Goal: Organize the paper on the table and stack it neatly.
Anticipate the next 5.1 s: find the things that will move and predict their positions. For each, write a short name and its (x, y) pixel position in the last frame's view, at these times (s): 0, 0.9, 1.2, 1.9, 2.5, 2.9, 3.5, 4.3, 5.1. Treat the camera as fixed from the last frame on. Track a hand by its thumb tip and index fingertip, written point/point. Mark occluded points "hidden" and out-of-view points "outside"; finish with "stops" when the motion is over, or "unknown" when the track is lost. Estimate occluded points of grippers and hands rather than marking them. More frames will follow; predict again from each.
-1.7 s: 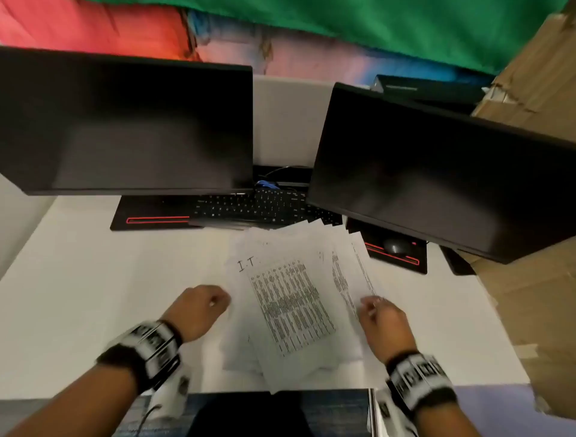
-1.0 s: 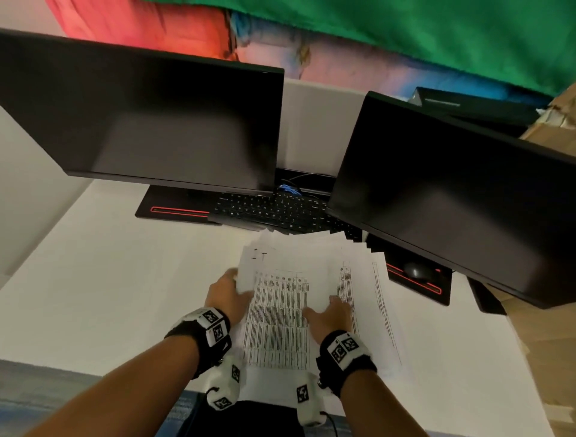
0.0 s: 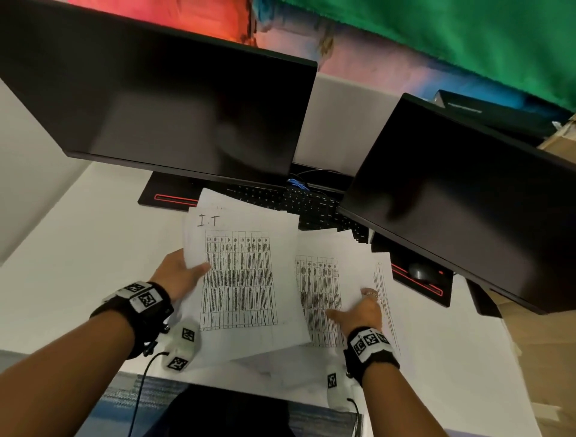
stack of printed white paper sheets: (252, 281) (276, 294) (294, 285) (261, 292) (241, 273) (253, 285) (285, 284) (232, 273) (288, 267)
left hand: (212, 261)/(205, 256) (219, 277)/(209, 282) (225, 277)/(222, 274) (226, 281)/(221, 266) (202, 271)/(200, 258) (199, 279)/(198, 266) (213, 257)/(214, 266) (195, 271)/(193, 258) (222, 277)/(219, 270)
right hand: (326, 312)/(363, 295) (373, 260)/(380, 257) (390, 245)/(406, 229) (316, 300)/(340, 285) (329, 314)/(367, 308) (361, 290)/(370, 285) (330, 273)/(340, 262) (311, 314)/(365, 303) (360, 246)/(373, 233)

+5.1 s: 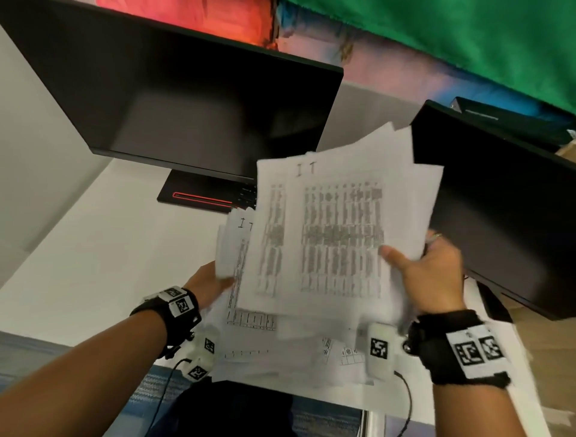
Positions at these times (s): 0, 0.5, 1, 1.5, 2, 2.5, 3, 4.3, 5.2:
stack of printed white paper sheets: (306, 266) (273, 292) (267, 290) (290, 216) (288, 229) (251, 237) (237, 249) (261, 287) (267, 290)
left hand: (240, 274)/(236, 267) (213, 239)/(237, 258) (231, 249)/(224, 258) (235, 214)/(235, 198) (253, 229)/(252, 226) (221, 231)/(213, 240) (209, 240)/(195, 257) (229, 274)/(214, 266) (222, 278)/(221, 276)
right hand: (380, 246)/(392, 234) (332, 296)/(331, 293) (310, 292)/(306, 283) (313, 237)/(330, 225) (302, 299)/(363, 295) (367, 306)/(381, 294) (345, 307)/(376, 299) (306, 282)/(330, 270) (331, 306)/(347, 311)

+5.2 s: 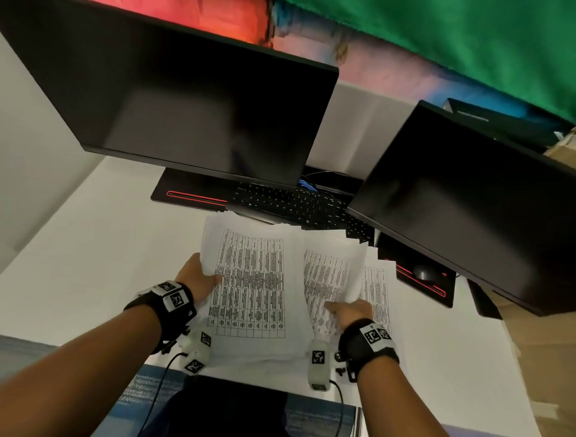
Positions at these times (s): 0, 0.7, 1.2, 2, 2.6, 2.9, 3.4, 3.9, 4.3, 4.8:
stack of printed white paper sheets: (263, 288) (270, 279) (254, 285) (264, 287) (279, 279) (260, 276) (266, 277) (302, 250) (270, 284) (268, 255)
left hand: (217, 277)/(216, 275) (213, 270)/(215, 265) (227, 266)/(216, 266) (213, 273)/(207, 266) (214, 253)/(212, 263) (221, 274)/(211, 267) (218, 278)/(213, 273) (226, 280)/(223, 279) (224, 260)/(211, 268) (227, 255)/(225, 235)
right hand: (326, 304)/(341, 309) (309, 278)/(334, 265) (285, 287)/(304, 274) (359, 300)/(372, 299) (317, 269)/(333, 256) (326, 296)/(358, 293) (340, 294)/(355, 288) (352, 253)/(366, 242) (315, 283)/(327, 278) (291, 268)/(328, 254)

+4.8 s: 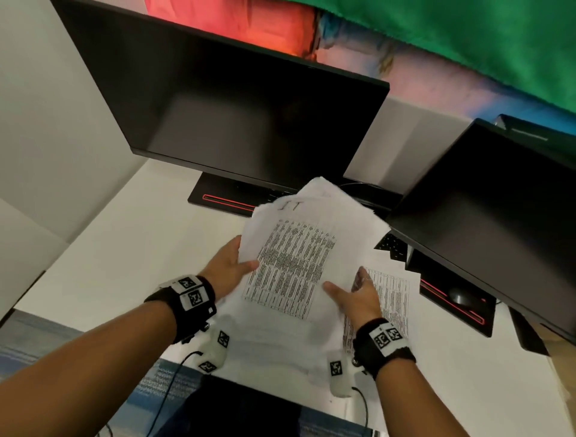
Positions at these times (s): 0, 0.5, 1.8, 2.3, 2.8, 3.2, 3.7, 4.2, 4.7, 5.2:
stack of printed white paper sheets: (299, 266) (315, 239) (310, 252) (294, 232) (264, 291) (277, 290) (287, 293) (274, 292) (279, 295) (281, 295)
left hand: (259, 263)/(258, 242) (271, 235)/(251, 203) (275, 233)/(270, 195) (258, 212)/(258, 214) (229, 264)/(223, 275) (233, 263)/(226, 276) (225, 248)/(236, 268) (238, 277)/(228, 270) (234, 278)/(226, 275) (231, 279)/(225, 274)
right hand: (322, 281)/(359, 268) (349, 254)/(387, 216) (339, 253)/(350, 243) (367, 328)/(416, 320) (362, 319)/(402, 313) (400, 267)/(411, 261) (330, 281)/(347, 276) (358, 310)/(392, 308) (370, 319)/(408, 325) (391, 286)/(407, 276)

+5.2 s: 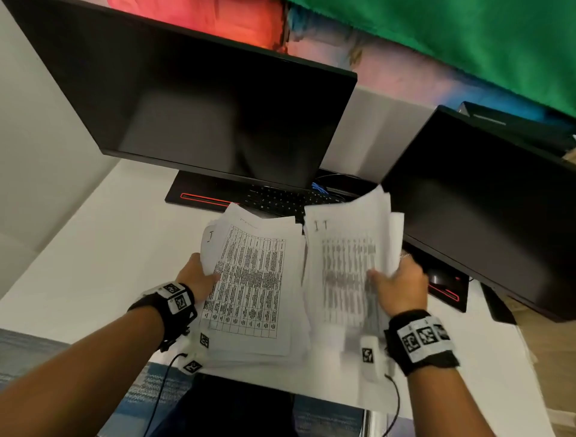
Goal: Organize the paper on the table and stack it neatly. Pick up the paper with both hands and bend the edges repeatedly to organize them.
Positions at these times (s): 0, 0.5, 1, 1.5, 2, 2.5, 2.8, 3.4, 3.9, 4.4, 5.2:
stack of printed white paper sheets: (265, 288) (296, 291) (282, 301) (281, 296) (285, 297) (306, 257) (311, 243) (309, 253) (306, 254) (305, 254) (312, 248)
left hand: (215, 276)/(208, 273) (251, 285)/(249, 285) (244, 255)/(234, 259) (255, 220)/(249, 247) (261, 228)/(245, 227) (269, 224)/(272, 218) (237, 193)/(261, 195) (233, 181)/(244, 174) (233, 185)/(261, 183) (258, 197)/(262, 181) (280, 223)/(258, 200)
right hand: (371, 270)/(385, 260) (331, 285)/(347, 274) (328, 286)/(351, 273) (319, 289)/(340, 267) (319, 292)/(346, 278) (328, 264)/(353, 253) (345, 257)/(359, 232) (332, 270)/(358, 240) (329, 273)/(349, 246) (329, 273)/(349, 249) (337, 258)/(371, 227)

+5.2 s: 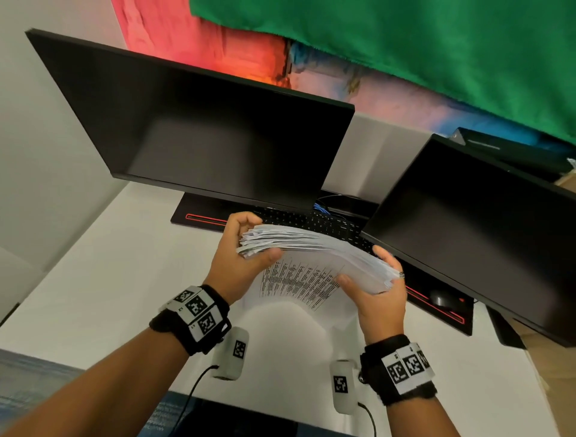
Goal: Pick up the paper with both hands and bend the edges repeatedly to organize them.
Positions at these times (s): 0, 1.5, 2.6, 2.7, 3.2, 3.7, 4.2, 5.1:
left hand: (282, 247)/(261, 223) (267, 218)/(266, 214) (274, 241)/(269, 228) (276, 237)/(276, 231) (278, 223)/(264, 205) (280, 230)/(265, 196) (293, 265)/(277, 230) (280, 214)/(278, 208)
right hand: (338, 281)/(371, 249) (376, 262)/(379, 252) (340, 285)/(355, 272) (340, 287)/(359, 273) (336, 289)/(356, 269) (344, 282)/(357, 271) (348, 282)/(376, 265) (395, 263)/(387, 256)

